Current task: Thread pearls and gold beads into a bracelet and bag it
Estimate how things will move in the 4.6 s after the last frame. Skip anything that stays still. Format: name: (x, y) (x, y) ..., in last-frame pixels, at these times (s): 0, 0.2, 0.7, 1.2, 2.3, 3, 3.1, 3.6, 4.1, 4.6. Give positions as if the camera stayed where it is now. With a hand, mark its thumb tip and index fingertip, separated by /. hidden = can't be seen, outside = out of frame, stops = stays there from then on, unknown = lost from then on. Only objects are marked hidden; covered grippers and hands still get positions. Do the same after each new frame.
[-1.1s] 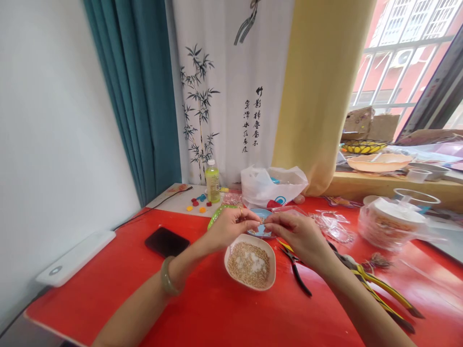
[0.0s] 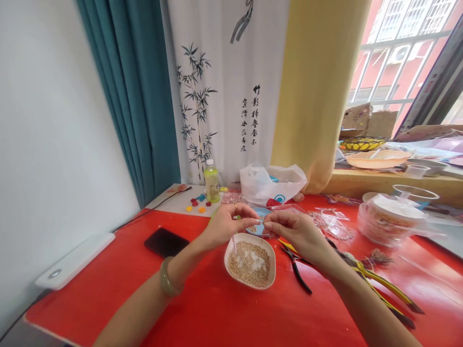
pearl and gold bead strand: (258, 223) (259, 224) (250, 235) (245, 242) (248, 246) (245, 251) (247, 251) (248, 247) (253, 244) (248, 247)
left hand: (260, 221)/(257, 220) (260, 223)/(257, 220) (262, 222)/(258, 221) (258, 220)/(259, 220) (254, 222)/(257, 223) (252, 222)/(255, 224) (252, 223)/(255, 225) (251, 220)/(251, 226) (253, 225)/(255, 227) (249, 227)/(252, 231)
right hand: (263, 223)/(263, 230) (263, 225)/(264, 232) (262, 224)/(263, 232) (262, 221)/(266, 234) (259, 221)/(262, 232) (259, 222)/(260, 233) (258, 222)/(261, 233) (262, 217)/(260, 221) stops

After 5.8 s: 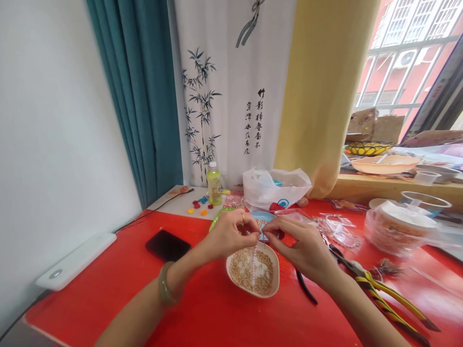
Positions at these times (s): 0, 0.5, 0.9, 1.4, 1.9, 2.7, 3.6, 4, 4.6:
pearl and gold bead strand: (254, 256) (256, 256) (258, 257) (255, 252) (257, 252) (255, 251) (269, 250) (252, 242) (258, 233)
left hand: (255, 236)/(258, 237) (254, 235)/(257, 234) (257, 237)/(258, 237) (254, 236)/(257, 236) (254, 237)/(256, 238) (260, 229)/(263, 232) (270, 233)/(270, 235) (265, 233)/(267, 234) (266, 228)/(260, 225)
right hand: (270, 232)/(264, 237) (270, 230)/(263, 230) (269, 232)/(266, 237) (272, 230)/(265, 233) (272, 232)/(268, 236) (271, 229)/(267, 233) (278, 223)/(271, 229) (283, 228)/(274, 233) (269, 227)/(267, 230)

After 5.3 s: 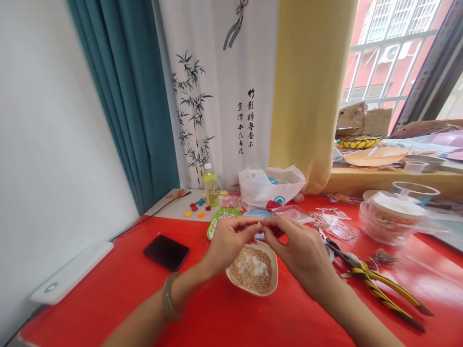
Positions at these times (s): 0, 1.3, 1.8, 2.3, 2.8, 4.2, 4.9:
pearl and gold bead strand: (259, 227) (256, 239) (257, 246) (246, 253) (254, 249) (264, 233) (262, 233)
left hand: (262, 226)/(266, 222) (258, 227)/(258, 229) (259, 229)/(260, 232) (259, 221)/(254, 213) (267, 227)/(264, 231) (264, 237)/(271, 239) (264, 235)/(267, 237)
right hand: (271, 227)/(262, 227) (262, 234)/(263, 248) (263, 241)/(269, 255) (270, 233)/(263, 240) (276, 228)/(270, 233) (272, 234)/(254, 229) (272, 232)/(271, 240)

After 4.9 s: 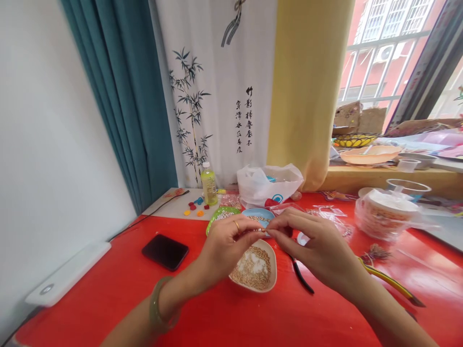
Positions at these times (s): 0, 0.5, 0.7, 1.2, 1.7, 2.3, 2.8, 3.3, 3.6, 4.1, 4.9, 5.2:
pearl and gold bead strand: (262, 230) (263, 232) (264, 233) (264, 239) (246, 254) (249, 253) (247, 251) (247, 256) (248, 256) (248, 259) (255, 255) (255, 258)
small black-handled pliers: (297, 269) (297, 269) (297, 269) (297, 269) (297, 269) (302, 263) (313, 266) (317, 278) (312, 272) (313, 274) (317, 277) (319, 276)
left hand: (264, 233)/(267, 234) (264, 233)/(272, 235) (264, 233)/(274, 234) (269, 239)/(273, 236) (264, 231)/(265, 227) (268, 235)/(268, 232) (268, 234)/(270, 231) (271, 238)/(271, 234) (272, 238)/(272, 234) (272, 240)/(271, 234) (276, 246)/(275, 241) (275, 246)/(278, 239)
right hand: (272, 229)/(271, 237) (274, 225)/(270, 231) (273, 222)/(269, 223) (274, 221)/(269, 220) (306, 256)/(306, 252) (298, 270)/(304, 260) (313, 276)/(309, 273) (313, 289)/(293, 263) (305, 278)/(286, 251) (307, 276)/(290, 265) (310, 277)/(295, 268) (308, 277)/(296, 272)

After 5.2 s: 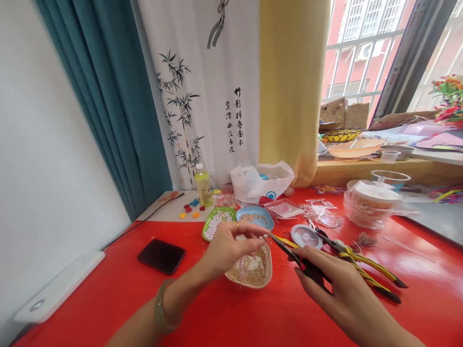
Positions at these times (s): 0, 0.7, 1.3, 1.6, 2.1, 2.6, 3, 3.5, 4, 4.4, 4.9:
pearl and gold bead strand: (247, 254) (254, 255) (265, 263) (265, 265) (273, 268) (276, 273) (272, 268) (261, 257) (267, 254) (271, 261) (277, 272)
small black-handled pliers: (305, 266) (310, 276) (314, 287) stops
yellow and black long-nose pliers: (354, 258) (354, 258) (354, 258) (354, 258) (354, 258) (357, 258) (359, 252) (314, 298) (313, 281) (310, 278) (308, 277)
left hand: (266, 241)/(269, 234) (269, 244)/(269, 240) (277, 264)/(281, 254) (277, 271)/(278, 260) (281, 278)/(279, 265) (284, 278)/(277, 261) (281, 265)/(274, 250) (279, 257)/(265, 243) (280, 265)/(269, 251) (290, 273)/(277, 260) (287, 276)/(278, 263)
right hand: (299, 268)/(288, 265) (287, 271)/(276, 269) (281, 253)/(283, 273) (283, 258)/(286, 278) (296, 266)/(290, 271) (351, 265)/(351, 265) (347, 249)/(335, 262) (314, 312)/(302, 297) (315, 291)/(306, 271) (313, 283)/(302, 268) (316, 282)/(303, 270)

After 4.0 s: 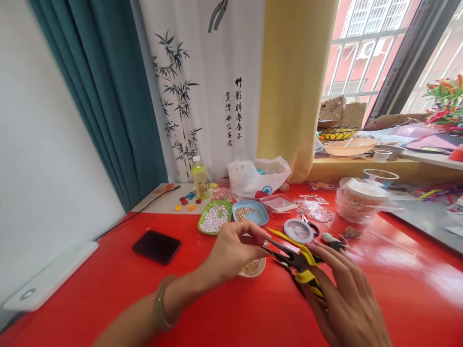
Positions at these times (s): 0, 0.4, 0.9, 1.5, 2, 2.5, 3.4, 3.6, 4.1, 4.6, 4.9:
pearl and gold bead strand: (263, 245) (267, 252) (273, 261) (279, 274) (270, 274) (265, 281) (265, 284) (266, 282) (259, 261) (258, 257) (254, 254)
yellow and black long-nose pliers: (307, 270) (304, 267) (303, 266) (304, 271) (307, 274) (315, 268) (327, 271) (322, 269) (346, 249) (354, 257) (358, 261)
left hand: (276, 255)/(266, 242) (286, 263)/(274, 251) (282, 266)/(273, 254) (290, 265)/(277, 245) (287, 257)/(278, 249) (284, 262)/(285, 256) (286, 271)/(286, 264) (288, 262)/(286, 262) (272, 237)/(267, 237) (268, 234)/(268, 232) (265, 227)/(264, 226)
right hand: (307, 279)/(300, 261) (306, 271)/(296, 258) (309, 271)/(296, 259) (295, 281)/(292, 280) (297, 285)/(291, 277) (306, 276)/(300, 261) (320, 275)/(309, 271) (308, 273)/(306, 273) (317, 255)/(313, 255) unknown

